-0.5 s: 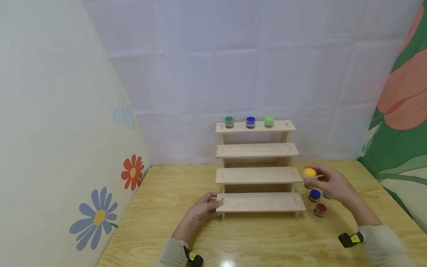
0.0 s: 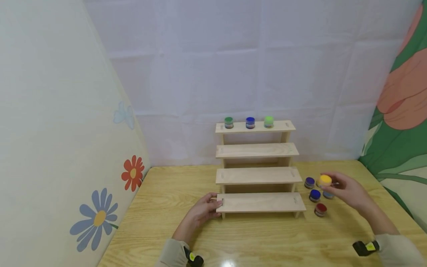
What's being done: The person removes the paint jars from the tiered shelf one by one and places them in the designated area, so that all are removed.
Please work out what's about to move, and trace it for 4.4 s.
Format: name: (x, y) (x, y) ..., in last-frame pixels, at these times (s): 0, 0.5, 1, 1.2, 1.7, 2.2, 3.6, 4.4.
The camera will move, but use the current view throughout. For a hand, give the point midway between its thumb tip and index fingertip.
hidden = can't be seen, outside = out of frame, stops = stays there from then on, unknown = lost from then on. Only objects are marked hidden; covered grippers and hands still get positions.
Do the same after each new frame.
yellow paint jar: (324, 181) (334, 189) (338, 196) (338, 199) (337, 203) stops
right hand: (306, 179) (315, 186) (319, 194) (318, 197) (318, 200) (316, 201) (294, 150) (268, 126)

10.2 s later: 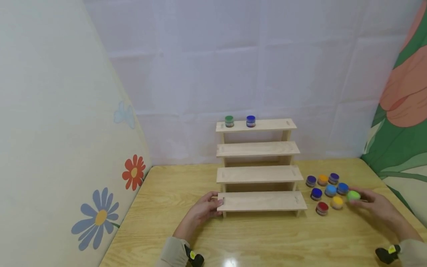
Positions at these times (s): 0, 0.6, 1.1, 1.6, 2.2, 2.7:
right hand: (334, 192) (330, 196) (334, 191) (318, 159) (285, 136) (269, 127)

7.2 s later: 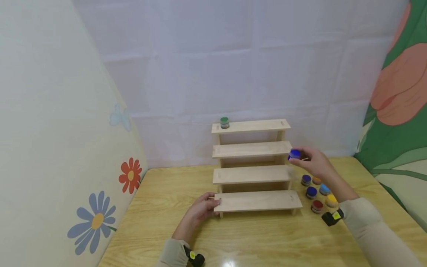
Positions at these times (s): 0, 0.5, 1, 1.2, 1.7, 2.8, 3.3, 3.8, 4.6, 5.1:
dark blue paint jar: (294, 155) (307, 166) (317, 177) (320, 183) (328, 196) (329, 217) (326, 221) stops
right hand: (276, 154) (287, 164) (297, 174) (300, 181) (309, 194) (309, 213) (306, 218) (304, 218) (304, 190) (289, 167)

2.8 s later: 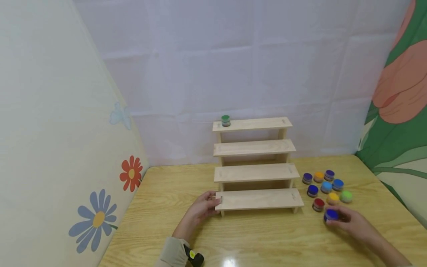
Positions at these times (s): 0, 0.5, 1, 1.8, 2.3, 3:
right hand: (310, 211) (307, 216) (305, 217) (306, 189) (291, 165) (259, 140)

